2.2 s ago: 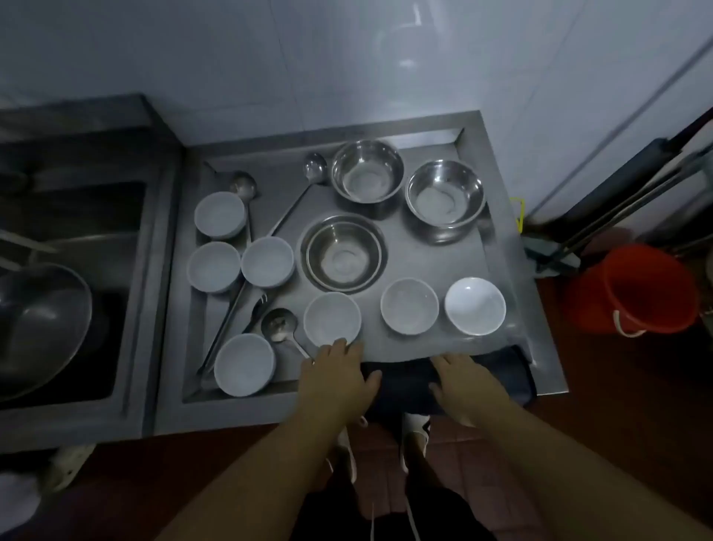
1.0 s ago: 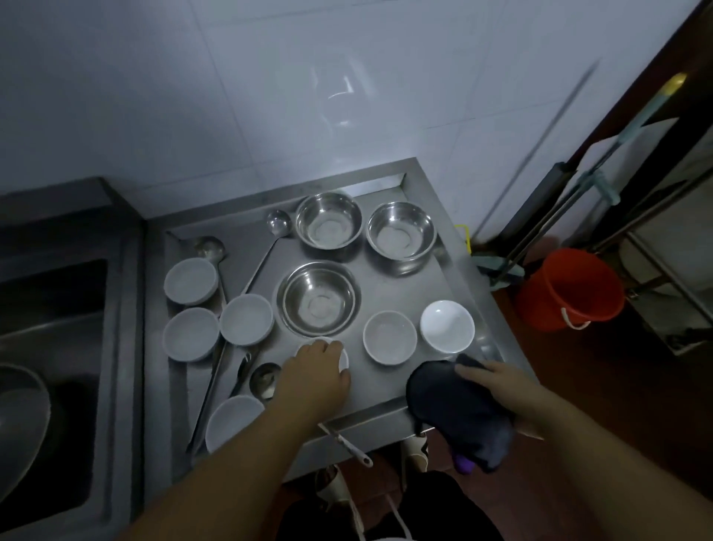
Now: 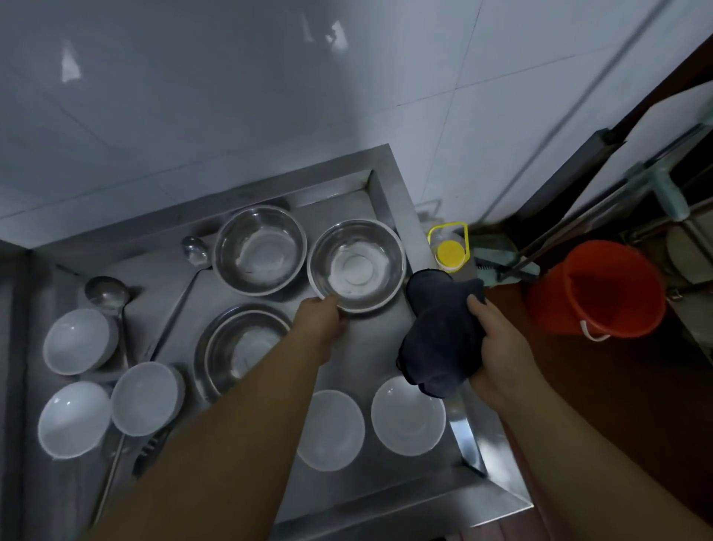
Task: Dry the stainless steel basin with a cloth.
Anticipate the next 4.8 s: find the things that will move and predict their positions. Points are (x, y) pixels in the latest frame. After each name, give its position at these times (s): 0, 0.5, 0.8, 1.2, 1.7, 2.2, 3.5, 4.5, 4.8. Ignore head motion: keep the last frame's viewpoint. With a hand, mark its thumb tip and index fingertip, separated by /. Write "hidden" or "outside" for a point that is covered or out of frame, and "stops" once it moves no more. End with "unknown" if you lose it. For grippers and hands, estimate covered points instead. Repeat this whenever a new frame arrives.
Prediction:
dark grey and purple cloth: (442, 332) (424, 328) (331, 382) outside (179, 527) outside (232, 405) outside outside
stainless steel basin: (356, 265) (344, 288) (300, 320) (184, 448) outside outside (112, 462) (80, 402) (177, 374)
left hand: (340, 301)/(343, 305) (321, 309)/(322, 310) (275, 345)/(280, 334) outside/(137, 450) outside outside outside outside (52, 463)/(129, 424)
right hand: (468, 300)/(449, 294) (449, 296)/(427, 294) (337, 340)/(330, 308) (109, 516)/(30, 539) (61, 450)/(114, 400) outside (140, 340)/(169, 303) (112, 410)/(123, 433) (187, 428)/(170, 456)

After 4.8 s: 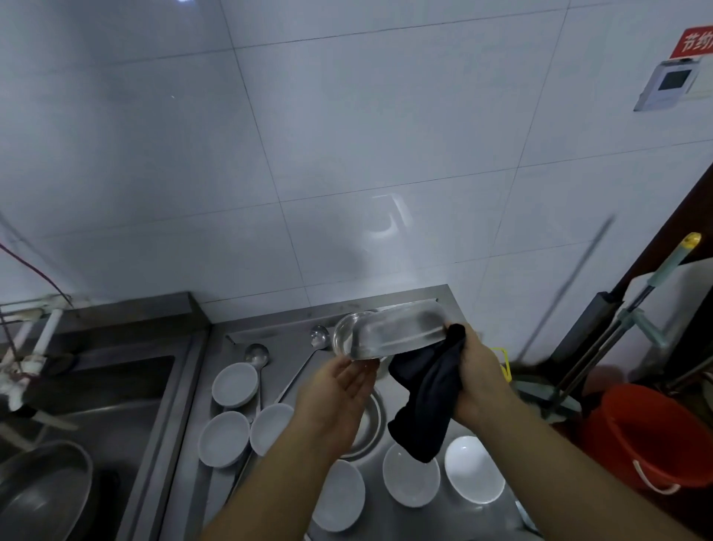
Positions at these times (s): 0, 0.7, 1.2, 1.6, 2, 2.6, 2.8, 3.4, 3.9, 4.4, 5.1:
dark grey and purple cloth: (428, 390) (432, 358) (442, 355) (430, 371) (404, 380) (452, 344) (449, 355) (418, 378) (428, 414) (425, 432) (478, 391)
stainless steel basin: (401, 330) (386, 358) (413, 370) (390, 343) (381, 328) (417, 363) (408, 365) (397, 338) (375, 355) (371, 370) (425, 350)
left hand: (351, 358)/(369, 357) (371, 333)/(385, 329) (389, 340)/(411, 335) (360, 325)/(382, 317) (358, 315)/(375, 307) (381, 335)/(407, 334) (372, 332)/(399, 329) (398, 344)/(423, 332) (412, 392)/(427, 381) (324, 366)/(333, 367) (390, 361)/(397, 353)
right hand: (427, 327)/(420, 334) (432, 311)/(423, 295) (422, 290)/(407, 297) (432, 309)/(406, 322) (401, 338)/(416, 330) (425, 286)/(415, 285) (430, 292)/(418, 293) (428, 316)/(411, 323) (416, 354)/(414, 354) (420, 367)/(422, 364) (464, 361)/(466, 349)

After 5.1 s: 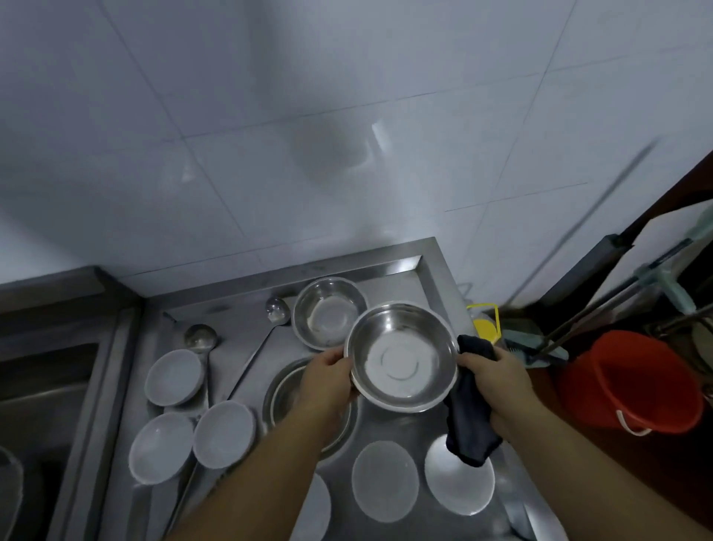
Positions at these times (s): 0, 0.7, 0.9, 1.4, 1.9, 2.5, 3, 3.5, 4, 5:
dark grey and purple cloth: (470, 402) (463, 364) (457, 359) (463, 380) (444, 398) (322, 418) (233, 440) (287, 488) (333, 450) (312, 407)
stainless steel basin: (401, 357) (412, 329) (409, 324) (410, 345) stops
stainless steel basin: (330, 313) (330, 313) (330, 313) (329, 312) (323, 320) (284, 383) (249, 428) (330, 466) (300, 415) (285, 403)
left hand: (356, 363)/(365, 354) (386, 346)/(388, 331) (383, 351)/(390, 336) (327, 347)/(331, 355) (309, 344)/(311, 346) (253, 406)/(267, 399) (128, 504)/(164, 412) (230, 507)/(242, 443) (235, 498)/(180, 438) (196, 475)/(149, 423)
right hand: (452, 361)/(456, 345) (453, 326)/(455, 325) (449, 321)/(453, 322) (448, 338)/(468, 338) (429, 348)/(444, 348) (334, 348)/(330, 339) (207, 458)/(207, 392) (265, 467)/(243, 417) (332, 419)/(345, 423) (327, 347)/(330, 349)

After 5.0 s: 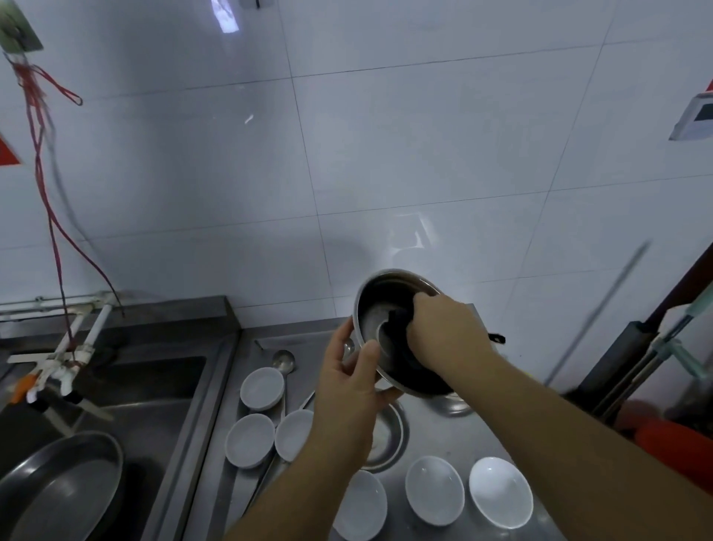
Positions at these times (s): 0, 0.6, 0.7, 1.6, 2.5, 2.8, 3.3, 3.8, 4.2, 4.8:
dark grey and purple cloth: (410, 351) (406, 348) (417, 327) (432, 351) (425, 429) (443, 385) (423, 364) (446, 342) (409, 367) (418, 338)
stainless steel basin: (405, 331) (420, 339) (421, 330) (409, 332) (372, 328) (370, 343) (404, 384) (402, 347) (388, 318) (412, 373)
left hand: (374, 343)/(356, 316) (379, 350)/(370, 321) (379, 345)/(366, 317) (387, 373)/(389, 325) (337, 322)/(353, 318) (348, 322)/(364, 326) (391, 336)/(417, 343) (373, 323)/(398, 328) (370, 311)/(393, 306) (393, 333)/(416, 336)
right hand: (422, 316)/(423, 318) (393, 319)/(391, 294) (408, 311)/(403, 278) (435, 299)/(411, 310) (415, 350)/(393, 386) (450, 332)/(436, 336) (409, 326)/(404, 302) (452, 292)/(433, 298) (429, 329)/(413, 332) (411, 299)/(403, 282)

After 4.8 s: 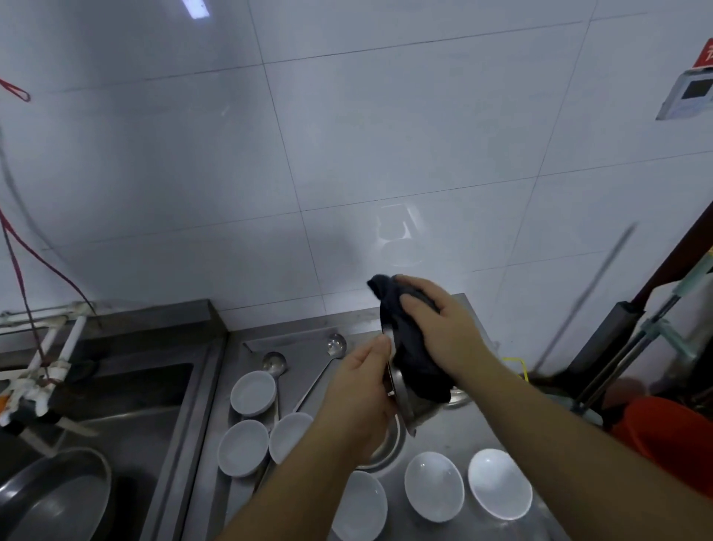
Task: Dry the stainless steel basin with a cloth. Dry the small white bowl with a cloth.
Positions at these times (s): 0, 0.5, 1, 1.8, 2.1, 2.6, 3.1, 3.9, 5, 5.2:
dark grey and purple cloth: (412, 340) (410, 367) (427, 393) (469, 428) (510, 419) (502, 367) (488, 371) (491, 374) (506, 388) (471, 369)
stainless steel basin: (408, 379) (386, 326) (374, 360) (411, 382) (449, 380) (461, 346) (452, 347) (442, 341) stops
small white bowl: (500, 483) (500, 483) (500, 483) (500, 483) (500, 483) (500, 483) (500, 483) (500, 483) (482, 388) (455, 362)
left hand: (385, 337)/(410, 339) (383, 323)/(411, 326) (404, 392)/(407, 402) (366, 382)/(379, 380) (405, 390)/(408, 377) (425, 367)/(424, 359) (424, 357)/(421, 351) (437, 398)/(435, 396) (471, 388)/(463, 387) (453, 368)/(454, 356)
right hand: (403, 299)/(393, 281) (408, 321)/(386, 343) (406, 330)/(408, 335) (463, 380)/(457, 376) (487, 386)/(493, 387) (497, 361)/(501, 353) (486, 362)/(488, 357) (483, 360)/(493, 362) (502, 380)/(497, 357) (462, 369)/(455, 338)

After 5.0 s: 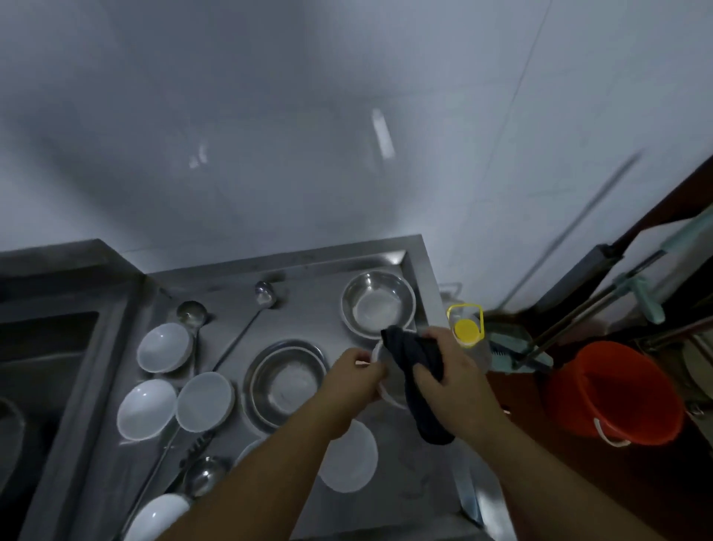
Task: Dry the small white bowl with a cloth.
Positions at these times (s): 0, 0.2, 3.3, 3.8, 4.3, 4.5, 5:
dark grey and purple cloth: (420, 379) (370, 365) (267, 411) (277, 413) (284, 414) (266, 370) (119, 366)
small white bowl: (399, 370) (356, 351) (162, 401) (161, 361) (161, 327) (152, 362) (100, 426)
left hand: (386, 370)/(380, 365) (348, 362)/(357, 342) (145, 434)/(166, 313) (160, 372)/(199, 394) (101, 321)/(156, 299) (145, 337)/(148, 331) (86, 395)/(133, 378)
right hand: (418, 369)/(417, 341) (359, 364)/(356, 323) (249, 362)/(190, 412) unknown

